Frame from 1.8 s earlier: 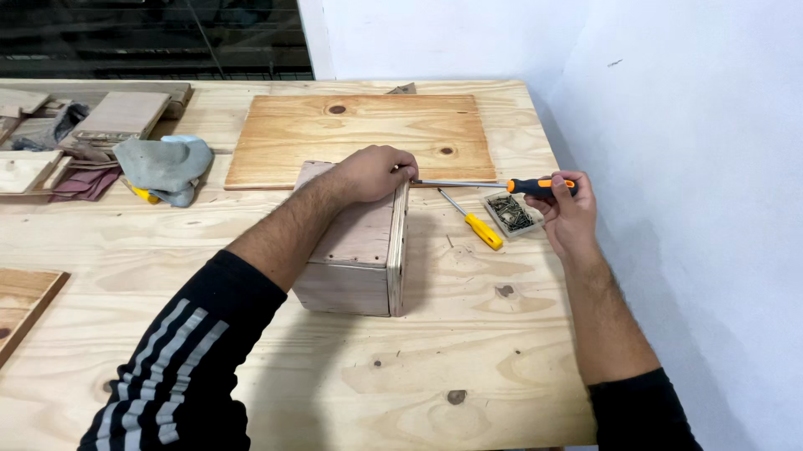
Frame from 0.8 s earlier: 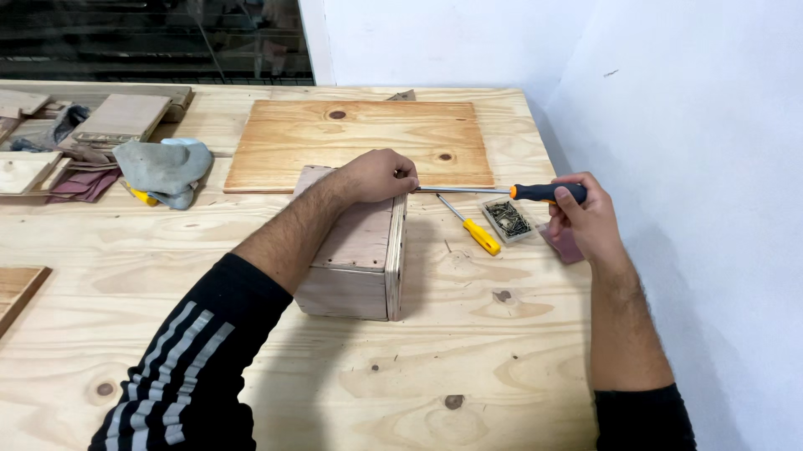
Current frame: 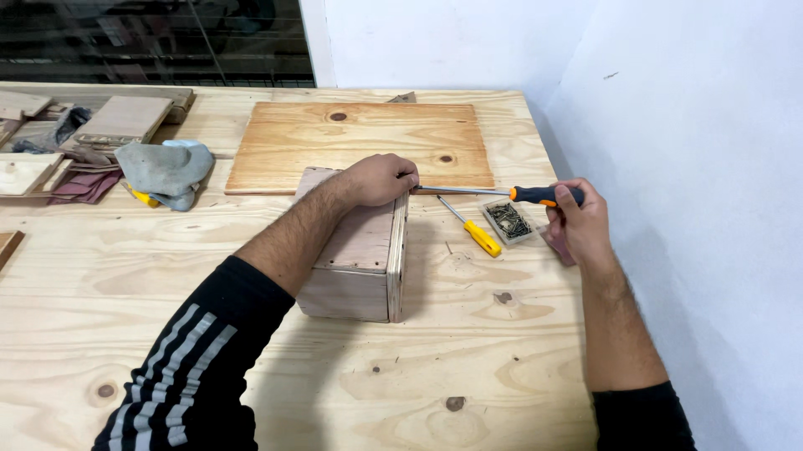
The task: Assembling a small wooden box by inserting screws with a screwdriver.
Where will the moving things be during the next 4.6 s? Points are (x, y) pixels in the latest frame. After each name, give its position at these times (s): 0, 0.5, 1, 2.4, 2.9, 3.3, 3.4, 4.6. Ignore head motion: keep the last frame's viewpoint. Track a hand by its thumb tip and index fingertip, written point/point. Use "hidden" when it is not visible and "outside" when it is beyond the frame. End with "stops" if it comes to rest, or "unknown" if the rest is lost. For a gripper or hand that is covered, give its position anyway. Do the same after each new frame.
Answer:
right hand: (561, 185)/(555, 186) (559, 188)/(554, 189) (566, 182)/(558, 188) (558, 186)/(552, 201) (561, 185)/(553, 207) (563, 184)/(555, 211) (565, 184)/(552, 220) (563, 188)/(554, 190)

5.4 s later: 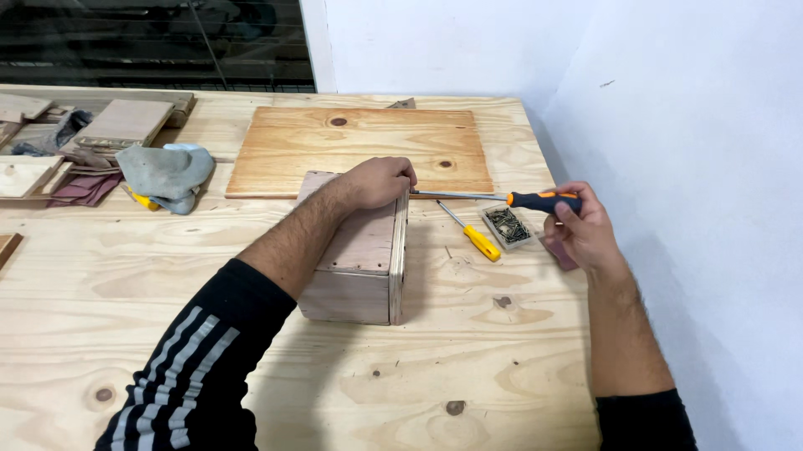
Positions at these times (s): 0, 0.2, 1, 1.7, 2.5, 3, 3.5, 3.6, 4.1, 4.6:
black and orange screwdriver: (516, 199) (513, 200) (510, 200) (510, 197) (466, 244) (462, 258) (469, 267) stops
small plywood box: (355, 252) (355, 252) (350, 253) (349, 252) (345, 249) (374, 250) (415, 250) stops
small metal screw: hidden hidden hidden hidden hidden hidden hidden hidden (507, 203) (457, 257)
left hand: (406, 180)/(413, 186) (406, 184)/(412, 189) (387, 199)/(387, 177) (389, 196)/(387, 176) (267, 223)/(277, 205) (357, 280)/(354, 266) (397, 279)/(395, 267) (398, 276)/(397, 264) (405, 280)/(399, 265) (400, 269)/(396, 269)
right hand: (556, 204)/(558, 190) (551, 207)/(557, 184) (558, 202)/(564, 184) (565, 197)/(556, 193) (515, 251)/(528, 252) (493, 274)/(514, 265) (502, 225)/(505, 220) (501, 223)/(504, 220) (507, 201)/(508, 199) (461, 256)/(458, 251)

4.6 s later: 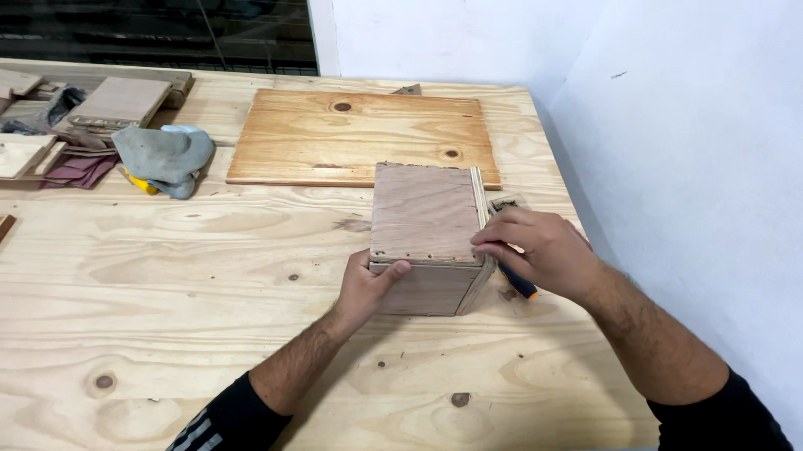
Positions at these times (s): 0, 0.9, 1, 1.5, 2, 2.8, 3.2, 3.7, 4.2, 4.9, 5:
right hand: (480, 248)/(477, 242) (479, 265)/(482, 260) (482, 268)/(485, 264) (515, 202)/(513, 196) (504, 209)/(504, 205) (517, 203)/(510, 199) (509, 211)/(510, 203) (520, 216)/(514, 214) (517, 218)/(515, 216) (476, 238)/(476, 225) (464, 249)/(464, 235)

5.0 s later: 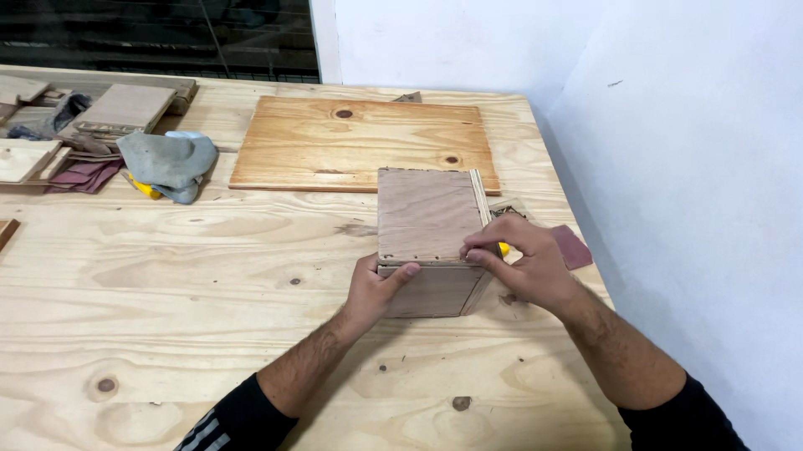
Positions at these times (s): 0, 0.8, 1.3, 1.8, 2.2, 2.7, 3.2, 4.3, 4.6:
black and orange screwdriver: hidden hidden hidden (508, 273) (524, 224) (593, 146) (532, 135) (518, 144) (505, 140)
left hand: (423, 262)/(418, 264) (422, 263)/(419, 262) (422, 263)/(419, 262) (422, 262)/(418, 259) (418, 248)/(413, 249) (419, 242)/(414, 236) stops
right hand: (465, 254)/(465, 240) (458, 255)/(460, 250) (454, 256)/(464, 255) (505, 258)/(521, 258) (543, 235)/(559, 207) (645, 68)/outside (554, 49)/outside (515, 63)/outside (534, 55)/outside

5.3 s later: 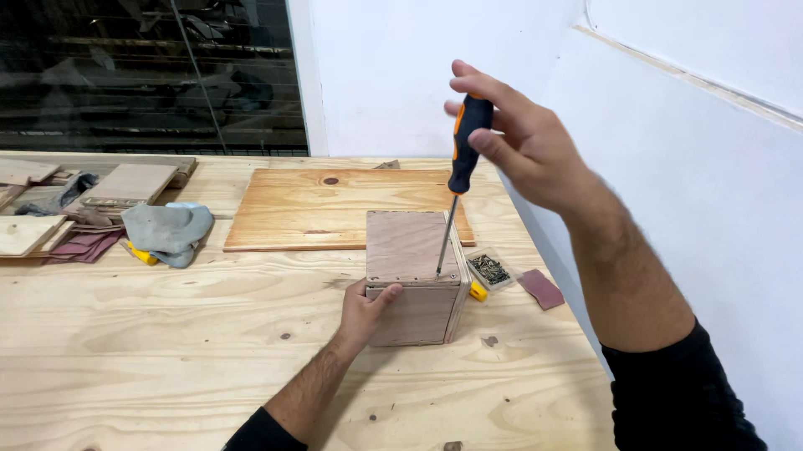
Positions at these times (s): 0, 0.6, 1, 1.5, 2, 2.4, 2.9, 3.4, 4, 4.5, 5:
right hand: (476, 136)/(460, 88) (498, 119)/(470, 84) (482, 123)/(458, 97) (458, 132)/(465, 95) (471, 131)/(452, 100) (468, 132)/(462, 102) (481, 149)/(458, 96) (480, 141)/(451, 100) (476, 140)/(459, 105) (478, 159)/(454, 92) (462, 140)/(457, 104)

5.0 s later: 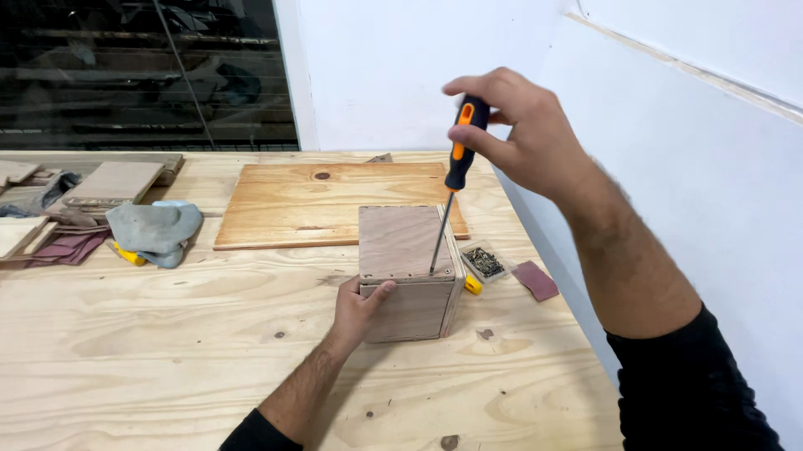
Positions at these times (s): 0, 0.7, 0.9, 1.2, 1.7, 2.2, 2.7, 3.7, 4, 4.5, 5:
black and orange screwdriver: (454, 183) (450, 183) (453, 182) (451, 189) (462, 186) (449, 182) (454, 186) (453, 188) (454, 190) (429, 192) (437, 194)
right hand: (452, 132)/(446, 94) (447, 139)/(446, 100) (445, 136)/(448, 102) (457, 143)/(443, 102) (451, 124)/(467, 106) (458, 132)/(439, 93) (445, 137)/(452, 106) (469, 138)/(440, 97) (443, 130)/(460, 117) (414, 93)/(418, 126) (432, 95)/(445, 130)

